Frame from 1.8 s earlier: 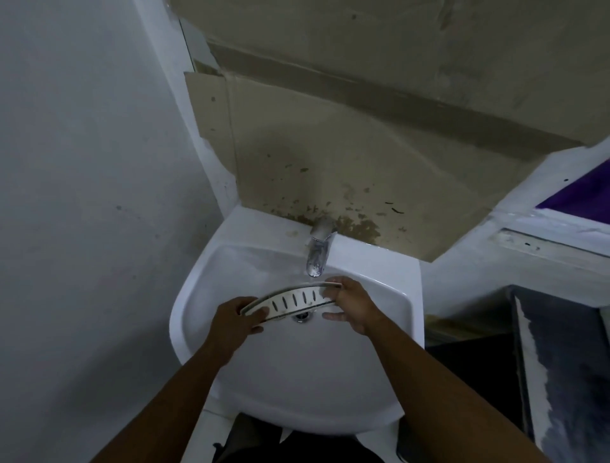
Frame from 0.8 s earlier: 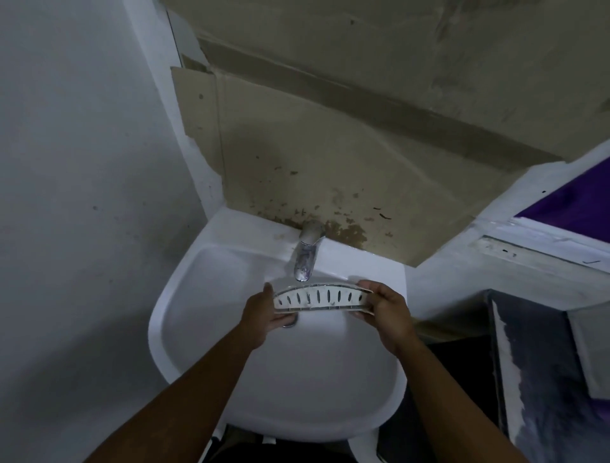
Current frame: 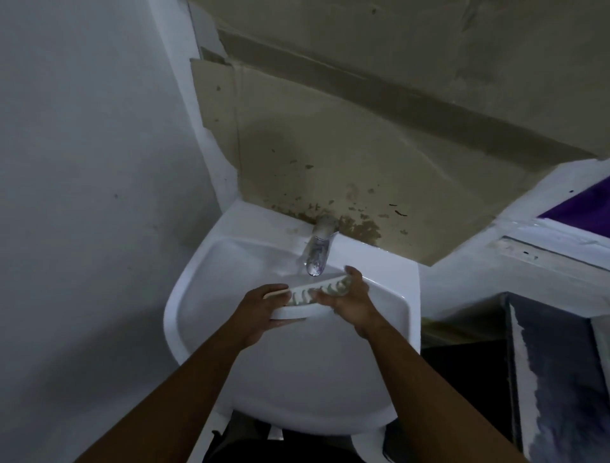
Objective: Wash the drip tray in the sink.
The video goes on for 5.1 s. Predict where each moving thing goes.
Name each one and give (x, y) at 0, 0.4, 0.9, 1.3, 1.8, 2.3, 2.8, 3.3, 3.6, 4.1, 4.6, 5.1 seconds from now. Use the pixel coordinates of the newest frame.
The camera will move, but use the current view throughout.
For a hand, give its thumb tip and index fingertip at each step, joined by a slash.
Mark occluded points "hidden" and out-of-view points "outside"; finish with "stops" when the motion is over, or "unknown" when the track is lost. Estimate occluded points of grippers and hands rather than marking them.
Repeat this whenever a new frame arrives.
white slotted drip tray: (307, 296) (281, 298) (277, 298) (277, 303) (290, 308) (296, 311) (298, 311) (299, 307) (298, 304) (294, 301) (293, 306) (284, 314)
left hand: (290, 295)/(290, 290) (273, 301)/(265, 293) (260, 300)/(255, 297) (261, 295)/(254, 297) (246, 280)/(257, 311) (261, 289)/(257, 310) (257, 303)/(262, 298) (259, 289)/(254, 285) (257, 294)/(253, 280) (249, 304)/(249, 285) (247, 289)/(246, 283) (239, 287)/(245, 298)
right hand: (309, 294)/(341, 268) (295, 283)/(308, 270) (317, 273)/(314, 266) (344, 234)/(348, 224) (325, 253)/(311, 238) (346, 281)/(344, 294) (341, 314)/(341, 310) (344, 302)/(341, 304) (343, 313)/(346, 307) (339, 322)/(345, 301) (343, 314)/(342, 309) (332, 325)/(326, 322)

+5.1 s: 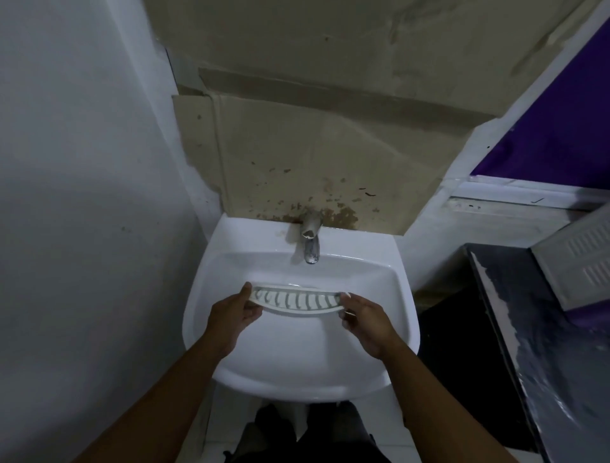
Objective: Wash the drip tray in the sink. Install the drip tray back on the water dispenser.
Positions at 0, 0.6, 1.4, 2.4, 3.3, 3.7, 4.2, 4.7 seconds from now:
white slotted drip tray: (297, 301) (347, 313) outside outside outside outside outside outside
left hand: (251, 288)/(258, 298) (296, 303)/(294, 301) (589, 453)/(572, 443) outside outside outside/(609, 330) outside/(608, 330) (598, 328)/(602, 328)
right hand: (340, 299)/(334, 298) (392, 312)/(392, 320) outside outside outside outside outside outside

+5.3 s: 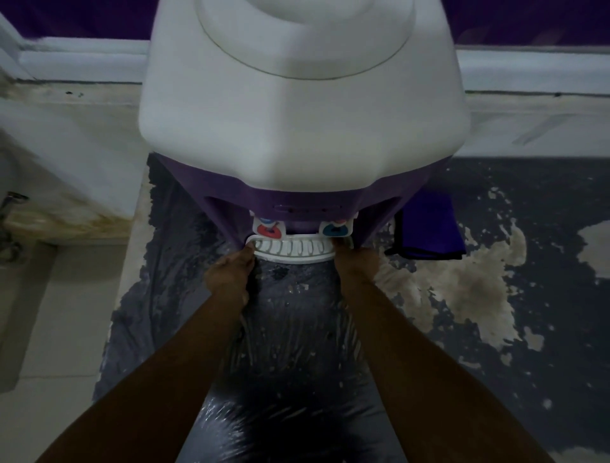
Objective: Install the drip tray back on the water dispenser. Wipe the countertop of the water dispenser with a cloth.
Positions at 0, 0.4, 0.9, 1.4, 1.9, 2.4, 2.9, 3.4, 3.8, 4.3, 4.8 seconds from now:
folded purple cloth: (429, 226) (429, 226) (429, 226) (429, 226) (428, 224) (424, 236) (357, 290) (326, 297) (332, 298) (245, 289) (179, 337)
left hand: (255, 246)/(253, 253) (261, 275)/(243, 244) (254, 253)/(248, 251) (268, 270)/(270, 268) (338, 278)/(338, 274) (335, 285)/(336, 277) (298, 304)/(298, 294) (256, 308)/(258, 297) (221, 313)/(219, 303) (178, 326)/(177, 314) (120, 343)/(124, 334)
right hand: (342, 235)/(350, 246) (333, 244)/(350, 250) (333, 242)/(340, 258) (355, 257)/(352, 259) (406, 236)/(413, 220) (395, 243)/(410, 218) (326, 316)/(336, 281) (293, 317)/(304, 287) (298, 303)/(319, 275) (206, 310)/(222, 275) (136, 386)/(139, 353)

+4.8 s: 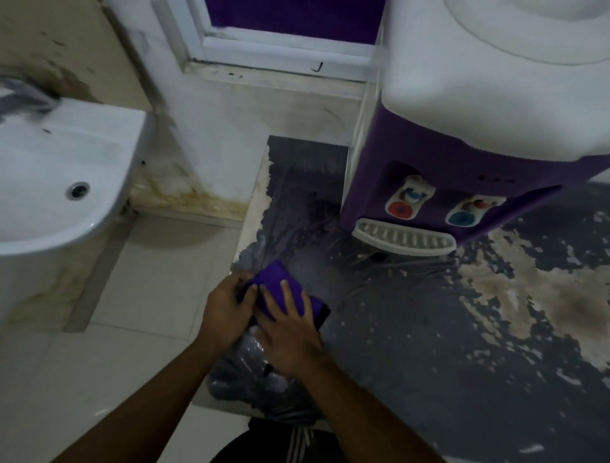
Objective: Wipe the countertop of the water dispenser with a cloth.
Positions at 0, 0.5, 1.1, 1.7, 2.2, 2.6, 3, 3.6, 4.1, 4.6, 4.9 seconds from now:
folded purple cloth: (285, 297) (476, 354) (309, 366) (479, 426) (402, 323) (519, 318) (343, 319) (316, 302) (276, 234) (241, 351) (303, 367)
left hand: (254, 286)/(259, 278) (291, 330)/(294, 319) (294, 337)/(298, 325) (335, 337)/(339, 328) (341, 305)/(342, 296) (348, 300)/(346, 291) (302, 304)/(288, 289) (253, 318)/(239, 291) (233, 320)/(231, 290) (186, 313)/(183, 303) (273, 314)/(274, 306)
right hand: (254, 329)/(253, 303) (442, 344)/(465, 326) (262, 390)/(275, 358) (430, 399)/(464, 390) (372, 343)/(382, 312) (488, 304)/(506, 290) (320, 360)/(313, 327) (292, 325)/(294, 299) (266, 251)/(264, 230) (224, 394)/(216, 363) (296, 412)/(285, 379)

